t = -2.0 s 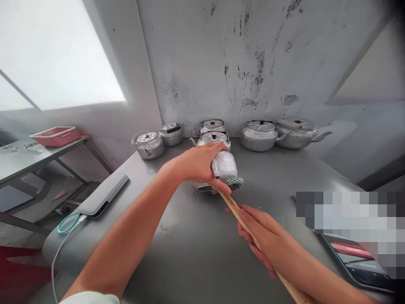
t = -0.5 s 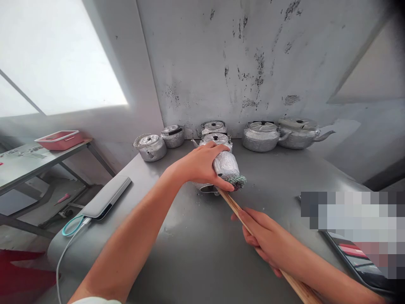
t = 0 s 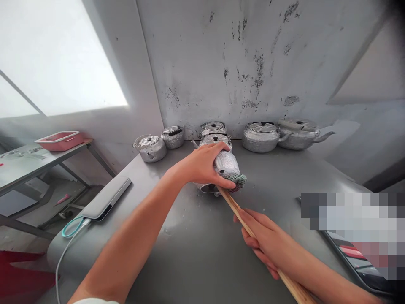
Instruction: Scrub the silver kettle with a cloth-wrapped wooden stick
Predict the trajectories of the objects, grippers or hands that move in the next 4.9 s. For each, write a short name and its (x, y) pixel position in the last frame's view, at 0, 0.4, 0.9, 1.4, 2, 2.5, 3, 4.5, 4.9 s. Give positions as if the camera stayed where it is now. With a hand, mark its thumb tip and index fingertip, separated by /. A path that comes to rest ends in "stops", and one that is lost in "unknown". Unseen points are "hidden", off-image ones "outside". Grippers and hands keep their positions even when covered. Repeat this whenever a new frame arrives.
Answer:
silver kettle with cord-wrapped handle: (220, 171) (221, 171) (220, 171) (220, 171) (220, 171) (218, 171) (204, 173) (204, 184) (204, 184)
wooden-handled hammer: (256, 240) (257, 239) (255, 240) (255, 240) (255, 239) (257, 236) (262, 212) stops
left hand: (236, 188)/(232, 152) (240, 186)/(237, 150) (240, 182)/(235, 149) (241, 181)/(235, 149) (239, 180)/(233, 148) (239, 180)/(233, 148) (209, 147)/(208, 155) (218, 191)/(201, 182) (211, 195)/(203, 187)
right hand: (238, 209)/(235, 221) (237, 208)/(232, 220) (237, 208)/(232, 219) (238, 207)/(232, 218) (239, 206)/(234, 217) (238, 205)/(233, 217) (241, 208)/(249, 218) (241, 208)/(246, 214) (242, 208)/(247, 213)

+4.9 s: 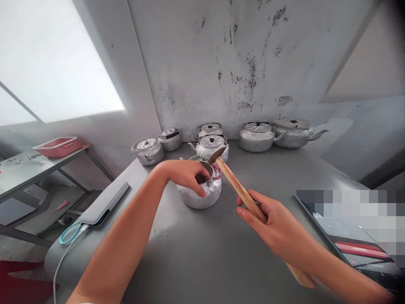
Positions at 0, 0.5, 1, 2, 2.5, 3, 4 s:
silver kettle with cord-wrapped handle: (199, 186) (200, 186) (200, 186) (197, 187) (194, 185) (191, 187) (184, 187)
left hand: (207, 196)/(199, 189) (206, 197)/(197, 188) (211, 197)/(195, 184) (213, 188)/(201, 183) (199, 182)/(190, 178) (196, 185)/(185, 179) (173, 175)/(165, 173)
right hand: (237, 208)/(242, 213) (236, 209)/(241, 213) (236, 207)/(240, 213) (236, 206)/(240, 213) (242, 201)/(242, 203) (240, 203)/(241, 206) (236, 207)/(239, 210)

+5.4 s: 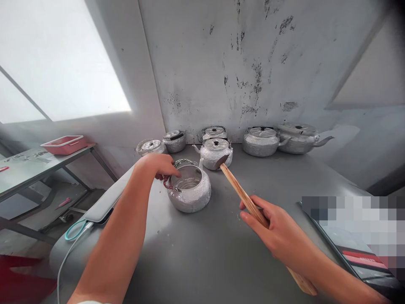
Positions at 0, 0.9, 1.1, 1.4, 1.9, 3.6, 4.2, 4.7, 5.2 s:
silver kettle with cord-wrapped handle: (189, 188) (188, 180) (187, 168) (189, 173) (196, 178) hidden (209, 183) (218, 183) (220, 180)
wooden-handled hammer: (259, 218) (260, 217) (258, 217) (254, 223) (250, 232) (252, 233) (257, 242) (255, 237) (256, 243)
left hand: (178, 177)/(171, 176) (181, 163)/(185, 161) (186, 156)/(189, 149) (199, 170)/(192, 154) (216, 188)/(204, 162) unknown
right hand: (240, 211)/(243, 217) (241, 211)/(244, 217) (241, 212)/(243, 219) (239, 220)/(253, 235) (236, 226)/(253, 244) (238, 228)/(244, 245) (232, 221)/(250, 242) (233, 207)/(235, 226) (235, 214)/(232, 232)

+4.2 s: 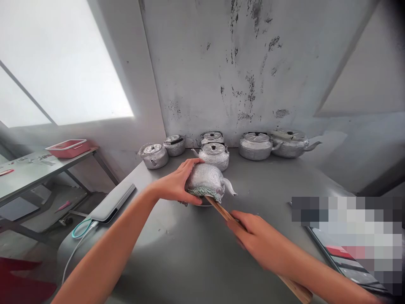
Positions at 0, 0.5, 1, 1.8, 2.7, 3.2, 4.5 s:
silver kettle with cord-wrapped handle: (205, 183) (213, 183) stops
wooden-handled hammer: (247, 236) (246, 231) (247, 237) (244, 242) (241, 240) stops
left hand: (201, 203)/(206, 164) (224, 205)/(220, 161) (230, 199)/(228, 166) stops
right hand: (225, 218)/(241, 236) (227, 206)/(228, 222) (228, 211)/(226, 228) (228, 209)/(225, 224) (228, 213)/(226, 225) (229, 217)/(225, 230) (226, 220)/(222, 230)

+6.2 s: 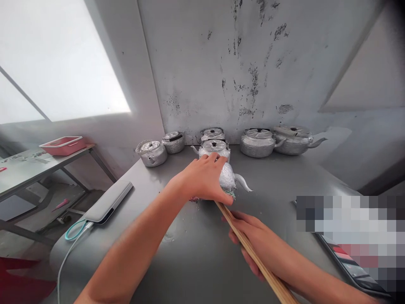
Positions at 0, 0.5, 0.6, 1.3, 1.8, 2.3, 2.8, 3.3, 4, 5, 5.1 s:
left hand: (232, 201)/(230, 163) (238, 202)/(229, 164) (237, 200)/(229, 164) (239, 199)/(229, 165) (239, 199)/(229, 165) (239, 199)/(230, 164) (238, 200)/(230, 165) (243, 201)/(231, 164) stops
right hand: (230, 218)/(228, 229) (230, 217)/(226, 229) (230, 218)/(226, 229) (231, 217)/(228, 235) (230, 216)/(229, 236) (231, 214)/(229, 235) (230, 215)/(227, 230) (230, 214)/(226, 224) (231, 213)/(227, 224) (233, 216)/(233, 236) (233, 214)/(233, 233)

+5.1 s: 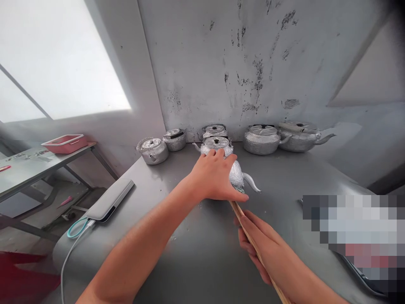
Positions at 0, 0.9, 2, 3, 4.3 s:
wooden-handled hammer: (252, 242) (260, 244) (261, 241) (256, 240) (255, 242)
left hand: (248, 199)/(236, 162) (263, 205)/(238, 165) (256, 204)/(236, 166) (255, 205)/(237, 164) (250, 201)/(233, 159)
right hand: (237, 214)/(237, 233) (238, 208)/(237, 228) (245, 210)/(242, 228) (241, 212)/(239, 230) (237, 205)/(234, 222)

